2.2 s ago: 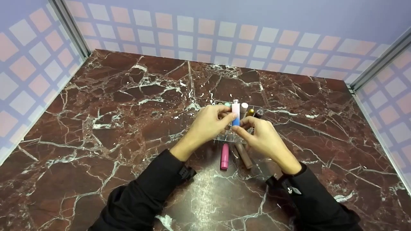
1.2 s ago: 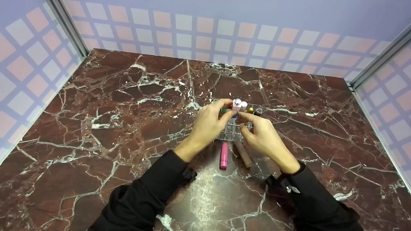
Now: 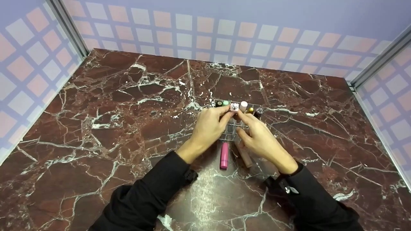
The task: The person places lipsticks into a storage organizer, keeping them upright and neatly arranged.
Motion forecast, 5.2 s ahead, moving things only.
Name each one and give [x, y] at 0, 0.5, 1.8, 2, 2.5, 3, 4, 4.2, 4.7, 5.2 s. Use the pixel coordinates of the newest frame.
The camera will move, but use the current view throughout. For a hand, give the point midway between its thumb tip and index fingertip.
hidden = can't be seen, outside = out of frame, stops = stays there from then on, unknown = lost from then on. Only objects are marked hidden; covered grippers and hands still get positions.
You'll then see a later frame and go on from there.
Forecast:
left hand: [231, 108] [231, 111] [231, 113] [231, 114] [231, 113] [226, 120] [221, 142] [221, 144] stops
right hand: [235, 116] [234, 116] [232, 120] [231, 120] [231, 121] [230, 133] [228, 157] [229, 158] [226, 162] [225, 166]

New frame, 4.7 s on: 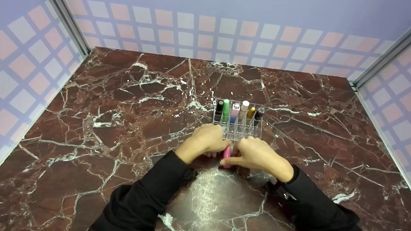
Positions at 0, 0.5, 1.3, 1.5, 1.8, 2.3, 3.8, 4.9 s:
hot pink lipstick: [227, 155] [227, 155] [227, 155] [227, 155] [226, 155] [226, 155] [227, 152] [228, 144]
left hand: [223, 143] [222, 145] [226, 141] [227, 136] [227, 136] [227, 132] [224, 143] [224, 135]

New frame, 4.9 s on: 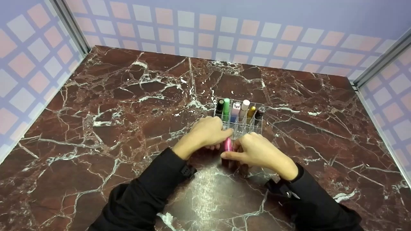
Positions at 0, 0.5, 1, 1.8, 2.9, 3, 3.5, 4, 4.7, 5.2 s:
hot pink lipstick: [228, 144] [230, 135] [232, 121] [235, 113] [235, 111] [235, 111] [235, 115] stops
left hand: [224, 135] [225, 125] [233, 109] [235, 109] [236, 106] [236, 107] [236, 112] stops
right hand: [227, 155] [228, 147] [230, 131] [234, 117] stops

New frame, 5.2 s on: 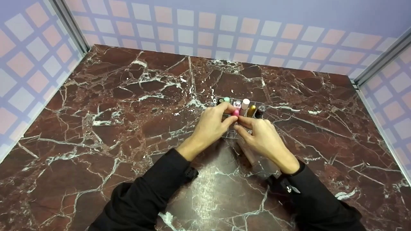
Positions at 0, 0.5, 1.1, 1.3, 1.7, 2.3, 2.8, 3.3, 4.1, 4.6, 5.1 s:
left hand: [234, 113] [234, 113] [234, 113] [234, 113] [234, 112] [239, 127] [239, 148] [237, 152] [237, 152] [236, 152] [242, 145]
right hand: [232, 119] [233, 118] [233, 119] [233, 119] [241, 122] [260, 152] [253, 158] [253, 159] [248, 159] stops

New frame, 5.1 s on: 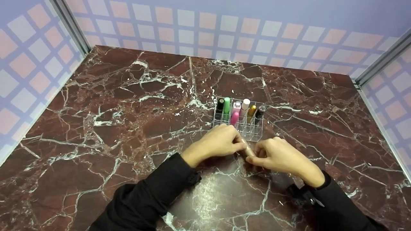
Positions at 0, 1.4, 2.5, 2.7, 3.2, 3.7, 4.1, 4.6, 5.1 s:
brown lipstick tube: [248, 148] [250, 133] [250, 130] [250, 130] [249, 130] [250, 129] [250, 129] [250, 129] [251, 120]
left hand: [242, 145] [246, 128] [249, 121] [250, 122] [249, 121] [250, 124] [250, 124] [251, 123] [253, 114]
right hand: [249, 158] [248, 145] [245, 142] [245, 142] [244, 142] [245, 141] [244, 141] [243, 140] [246, 131]

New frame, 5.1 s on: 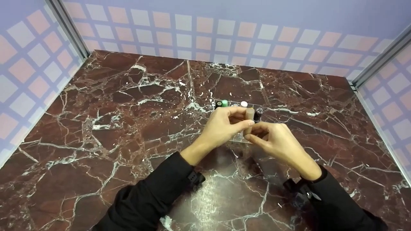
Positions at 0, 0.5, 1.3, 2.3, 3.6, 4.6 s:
brown lipstick tube: [249, 122] [250, 112] [250, 114] [247, 115] [244, 117] [243, 118]
left hand: [250, 116] [253, 108] [250, 112] [246, 113] [243, 116] [241, 116]
right hand: [244, 133] [247, 119] [244, 120] stops

